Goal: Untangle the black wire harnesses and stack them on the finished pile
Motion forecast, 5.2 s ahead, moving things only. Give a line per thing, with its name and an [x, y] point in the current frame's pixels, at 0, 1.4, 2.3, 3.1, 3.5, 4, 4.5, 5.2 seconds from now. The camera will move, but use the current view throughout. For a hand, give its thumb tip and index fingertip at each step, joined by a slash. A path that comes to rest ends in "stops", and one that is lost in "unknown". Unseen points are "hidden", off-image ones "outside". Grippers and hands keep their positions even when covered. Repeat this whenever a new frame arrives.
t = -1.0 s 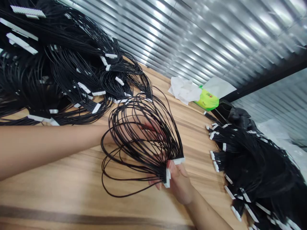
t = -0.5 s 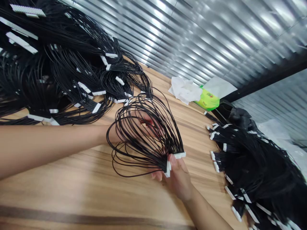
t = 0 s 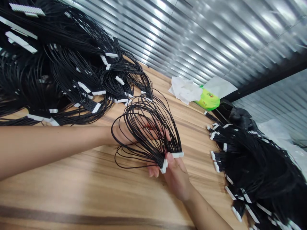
black wire harness with white connectors: [150, 134] [148, 134] [181, 122] [182, 123] [178, 124] [178, 122] [190, 121] [188, 128]
left hand: [165, 133]/[167, 138] [163, 138]/[162, 141] [161, 135]/[162, 137] [162, 139]/[164, 138] [162, 140]/[164, 139] [164, 140]/[154, 136] [159, 124]/[161, 127] [161, 130]/[163, 122]
right hand: [166, 153]/[154, 156] [158, 160]/[148, 160] [181, 147]/[179, 139] [181, 147]/[173, 146] [180, 147]/[169, 146] [185, 139]/[176, 144] [198, 145]/[188, 154] [189, 156]/[174, 166]

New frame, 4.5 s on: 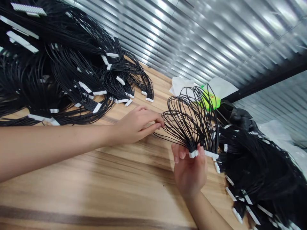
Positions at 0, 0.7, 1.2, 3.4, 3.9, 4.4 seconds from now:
black wire harness with white connectors: [191, 121] [189, 128] [171, 131] [162, 130] [192, 121] [155, 128]
left hand: [160, 124]/[162, 128] [162, 131]/[164, 122] unknown
right hand: [199, 146]/[189, 155] [190, 157]/[175, 166] [179, 159]/[167, 166] [171, 151]/[163, 151] [194, 138]/[185, 141] [155, 152]/[144, 164]

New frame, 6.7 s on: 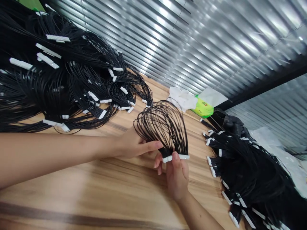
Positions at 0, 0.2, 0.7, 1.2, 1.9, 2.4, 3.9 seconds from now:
black wire harness with white connectors: [164, 129] [172, 127] [176, 126] [176, 127] [177, 126] [180, 125] [146, 141]
left hand: [164, 147]/[156, 160] [163, 163]/[154, 158] [163, 143]/[167, 139] [163, 143]/[165, 139] [163, 136]/[158, 132] [157, 126]/[152, 129] unknown
right hand: [174, 151]/[158, 162] [180, 149]/[165, 160] [178, 149]/[167, 152] [178, 148]/[166, 155] [181, 146]/[167, 154] [191, 142]/[179, 152] [172, 159]/[167, 187]

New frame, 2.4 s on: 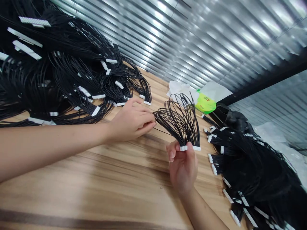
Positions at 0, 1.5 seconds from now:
black wire harness with white connectors: [179, 121] [142, 140]
right hand: [192, 141]/[178, 151] [170, 159]/[164, 190]

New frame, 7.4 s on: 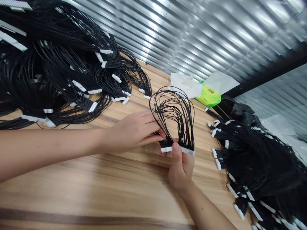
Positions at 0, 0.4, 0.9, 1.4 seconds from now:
black wire harness with white connectors: [174, 120] [172, 118] [182, 117] [178, 122]
left hand: [163, 140]/[163, 135] [162, 140]/[154, 135] [154, 124]/[150, 127] [160, 125]/[155, 123]
right hand: [173, 145]/[162, 151] [173, 142]/[160, 152] [192, 140]/[178, 153] [183, 147]/[168, 163]

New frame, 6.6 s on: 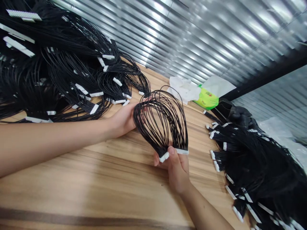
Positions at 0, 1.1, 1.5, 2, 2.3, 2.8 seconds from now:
black wire harness with white connectors: [162, 124] [173, 121] [171, 122] [170, 121] [170, 124] [172, 123]
left hand: [145, 102]/[154, 100] [159, 142]/[165, 141] [159, 143]/[165, 143] [159, 141]/[164, 141] [162, 142]/[160, 141] [162, 142]/[160, 139]
right hand: [168, 146]/[160, 155] [171, 146]/[161, 151] [173, 146]/[165, 146] [171, 144]/[162, 152] [170, 143]/[163, 157] [172, 145]/[163, 154]

